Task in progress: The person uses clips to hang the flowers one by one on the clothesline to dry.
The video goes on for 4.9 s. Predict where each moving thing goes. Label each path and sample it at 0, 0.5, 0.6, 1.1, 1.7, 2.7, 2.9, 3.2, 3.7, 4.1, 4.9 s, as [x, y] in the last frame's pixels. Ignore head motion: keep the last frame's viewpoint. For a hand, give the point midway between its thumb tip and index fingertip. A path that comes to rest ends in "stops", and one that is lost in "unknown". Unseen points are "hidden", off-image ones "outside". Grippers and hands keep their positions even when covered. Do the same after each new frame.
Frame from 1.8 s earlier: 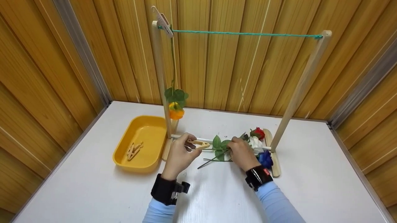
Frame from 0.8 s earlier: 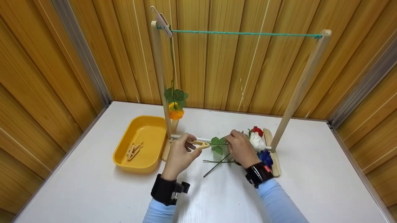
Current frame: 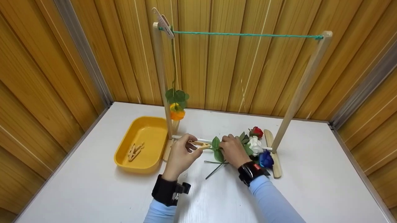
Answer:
white rose: [228, 147] [227, 136] [229, 133] [237, 132] [243, 152] [234, 178] [235, 183] [235, 186] [236, 185] [238, 183] [238, 187]
right hand: [223, 150] [226, 137] [227, 134] [237, 133] [242, 155] [232, 180] [232, 181] [225, 180] [222, 182] [225, 183] [228, 186]

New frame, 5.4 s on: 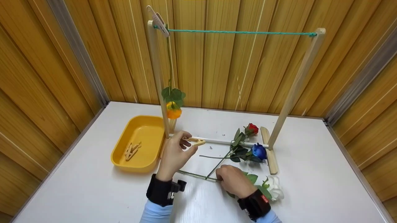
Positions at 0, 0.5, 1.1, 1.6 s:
white rose: [236, 183] [235, 169] [237, 153] hidden
beige clothes clip: [195, 141] [192, 136] [192, 131] hidden
left hand: [197, 144] [194, 138] [194, 132] unknown
right hand: [225, 183] [226, 165] [232, 145] unknown

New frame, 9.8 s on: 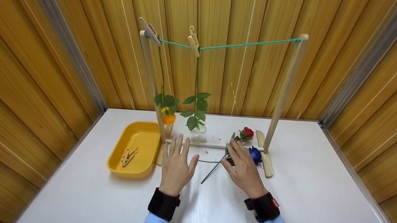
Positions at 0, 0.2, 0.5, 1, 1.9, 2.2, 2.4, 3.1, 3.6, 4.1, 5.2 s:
beige clothes clip: [126, 157] [126, 157] [126, 157] [126, 157] hidden hidden hidden hidden [154, 150] [184, 151] [210, 151]
left hand: [196, 149] [191, 149] [183, 149] [169, 148] [139, 154] [139, 155] [139, 153] [142, 151] [161, 148] [185, 150] [212, 150]
right hand: [228, 154] [221, 155] [210, 152] [199, 146] [191, 145] [190, 146] [188, 148] [182, 154] [185, 152] [193, 152] [216, 158]

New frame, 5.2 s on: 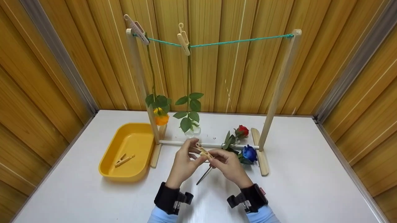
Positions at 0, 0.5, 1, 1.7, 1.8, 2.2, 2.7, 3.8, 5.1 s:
red rose: [227, 147] [227, 147] [227, 147] [226, 147] [226, 148] [227, 145] [228, 137] [226, 146] [233, 139]
beige clothes clip: [204, 152] [204, 152] [199, 149] [198, 148] [198, 148] [197, 147] [195, 146] stops
right hand: [210, 159] [211, 158] [223, 154] [228, 152] [227, 151] [227, 147] [228, 141] [219, 151] [222, 141]

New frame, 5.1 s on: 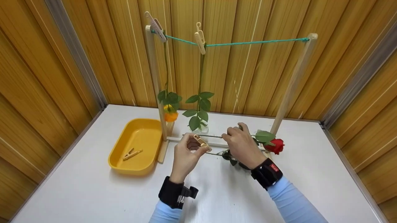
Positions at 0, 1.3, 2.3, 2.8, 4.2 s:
red rose: [242, 139] [239, 176] [238, 178] [238, 173] hidden
right hand: [231, 141] [226, 176] [225, 177] [226, 170] unknown

